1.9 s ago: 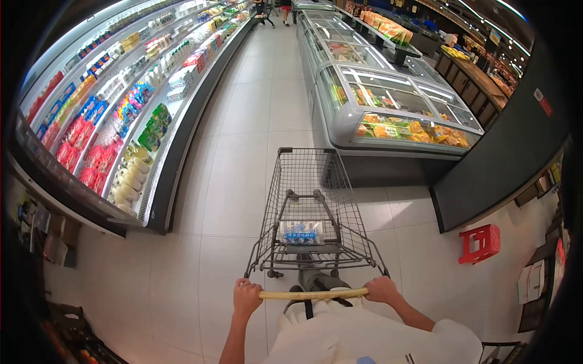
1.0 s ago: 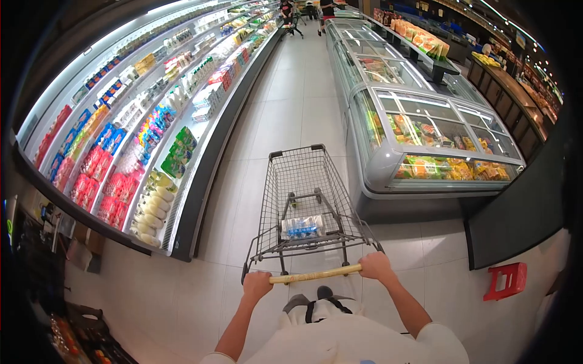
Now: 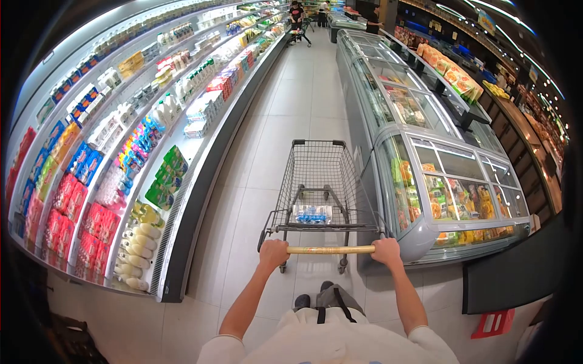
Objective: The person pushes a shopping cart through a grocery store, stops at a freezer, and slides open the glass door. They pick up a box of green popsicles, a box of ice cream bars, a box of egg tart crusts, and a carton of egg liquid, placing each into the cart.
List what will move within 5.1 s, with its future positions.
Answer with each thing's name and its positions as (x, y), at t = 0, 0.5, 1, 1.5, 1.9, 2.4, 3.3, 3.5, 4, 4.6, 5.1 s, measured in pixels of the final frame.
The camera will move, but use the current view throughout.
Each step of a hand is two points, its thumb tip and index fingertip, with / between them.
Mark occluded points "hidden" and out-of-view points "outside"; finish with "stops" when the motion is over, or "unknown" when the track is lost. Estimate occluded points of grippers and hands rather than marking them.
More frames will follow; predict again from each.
wire shopping cart with yellow handle: (318, 193) (328, 143) (333, 111) (329, 91) (330, 80) (332, 69) (328, 56) (328, 54) (330, 49) (324, 44) (319, 41)
left hand: (285, 250)/(282, 251) (301, 190)/(298, 191) (310, 146)/(308, 147) (309, 115)/(307, 116) (315, 99)/(313, 100) (321, 84)/(320, 85) (316, 67)/(315, 68) (317, 64)/(316, 65) (319, 57)/(318, 58) (316, 51)/(315, 52) (311, 48)/(311, 48)
right hand: (374, 252)/(375, 250) (377, 193)/(378, 192) (374, 149)/(375, 149) (364, 122)/(365, 122) (363, 104)/(364, 104) (362, 90)/(363, 90) (350, 72)/(352, 72) (350, 69)/(351, 69) (349, 62)/(350, 62) (343, 55)/(343, 55) (338, 51)/(338, 51)

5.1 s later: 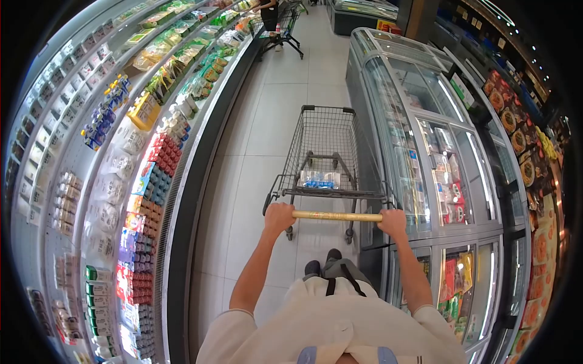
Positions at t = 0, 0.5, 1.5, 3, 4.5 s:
wire shopping cart with yellow handle: (325, 157) (330, 122) (322, 75) (323, 37) (326, 18)
left hand: (291, 214)/(289, 214) (309, 172)/(307, 172) (312, 106)/(310, 106) (317, 53)/(316, 53) (312, 26)/(309, 27)
right hand: (381, 220)/(382, 217) (371, 176)/(373, 174) (346, 108)/(347, 107) (340, 54)/(341, 53) (326, 28)/(328, 27)

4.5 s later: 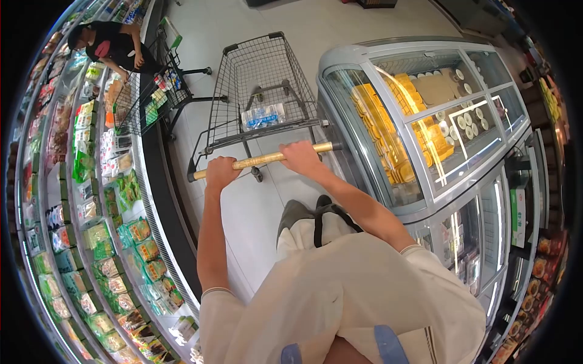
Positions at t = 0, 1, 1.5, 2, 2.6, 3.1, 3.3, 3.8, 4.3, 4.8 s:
wire shopping cart with yellow handle: (260, 96) (265, 23) (291, 9) outside outside outside outside outside outside outside
left hand: (241, 165)/(235, 166) (215, 60)/(215, 61) (230, 31)/(230, 31) (259, 8)/(259, 8) outside outside outside outside outside outside
right hand: (284, 159)/(287, 152) (261, 65)/(266, 61) unknown

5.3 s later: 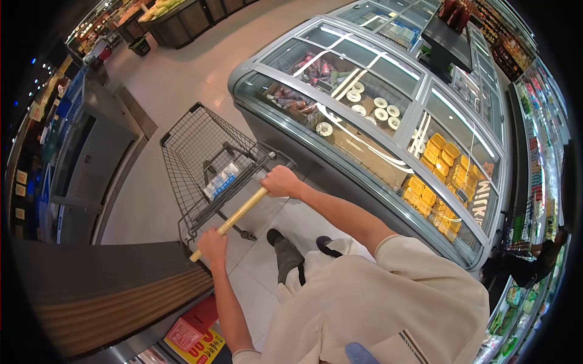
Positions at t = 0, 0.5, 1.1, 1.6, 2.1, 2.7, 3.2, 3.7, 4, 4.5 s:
wire shopping cart with yellow handle: (211, 165) (201, 143) (197, 120) (205, 107) (227, 92) (238, 77) (245, 67) (256, 58) (262, 55) (264, 50)
left hand: (219, 234)/(217, 234) (179, 196)/(178, 195) (162, 158)/(162, 159) (168, 133)/(168, 133) (192, 103)/(192, 103) (210, 79)/(209, 80) (226, 63)/(225, 64) (242, 50)/(241, 51) (249, 44)/(249, 45) (255, 37)/(255, 37)
right hand: (270, 189)/(271, 186) (228, 164)/(232, 161) (202, 139)/(205, 135) (206, 120)/(210, 116) (233, 96)/(236, 93) (249, 75)/(251, 73) (264, 61)/(265, 59) (276, 52)/(278, 50) (282, 48)/(284, 46) (286, 40)/(287, 39)

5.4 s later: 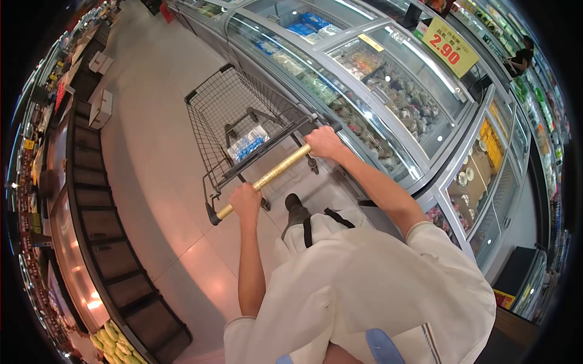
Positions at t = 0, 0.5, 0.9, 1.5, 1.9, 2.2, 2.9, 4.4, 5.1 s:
wire shopping cart with yellow handle: (238, 130) (237, 124) (241, 114) stops
blue-label yogurt multipack: (247, 144) (247, 144) (247, 144) (247, 144) (247, 144) (247, 144) (247, 144) (238, 111) (372, 66)
sliding glass freezer door: (394, 91) (394, 91) (387, 94) (399, 86) (415, 81) (417, 72) (404, 68) stops
left hand: (253, 189)/(251, 191) (257, 183)/(250, 179) (358, 119)/(355, 102) (385, 114)/(384, 99) (407, 104)/(409, 86) (408, 100)/(413, 81) (239, 111)/(237, 108) (223, 118)/(225, 125) (364, 55)/(351, 49)
right hand: (313, 151)/(315, 146) (307, 146)/(303, 137) (374, 117)/(382, 105) (390, 102)/(389, 91) (412, 87)/(413, 80) (417, 81)/(418, 75) (289, 95)/(285, 81) (239, 94)/(246, 88) (394, 63)/(398, 69)

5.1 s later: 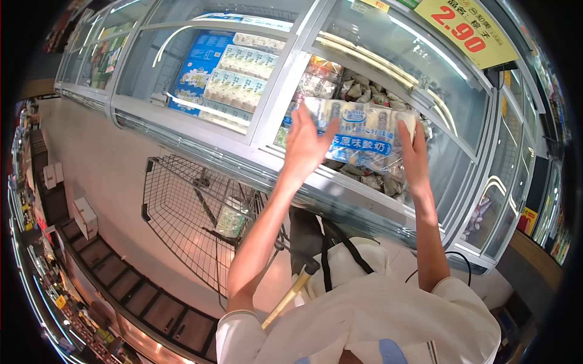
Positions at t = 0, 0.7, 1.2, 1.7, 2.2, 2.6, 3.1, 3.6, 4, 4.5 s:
blue-label yogurt multipack: (357, 135) (302, 118) (299, 116) (296, 116) stops
green-label yogurt multipack: (233, 218) (233, 218) (233, 218) (233, 218) (233, 218) (233, 218) (225, 222) (227, 219) (211, 220) (169, 200)
left hand: (338, 122)/(304, 103) (273, 98)/(260, 109) (281, 102)/(270, 102) (285, 117)/(276, 127) (318, 86)/(315, 84) (182, 222)/(179, 215) (223, 238)/(223, 239) (219, 226)/(221, 232) (208, 233)/(215, 233) (144, 227)/(147, 215)
right hand: (402, 122)/(404, 117) (319, 112)/(331, 111) (311, 122)/(328, 118) (308, 128)/(317, 115) (311, 125)/(310, 113) (216, 223)/(206, 216) (226, 208)/(227, 194) (224, 207)/(236, 195) (205, 205)/(209, 195) (181, 181)/(185, 137)

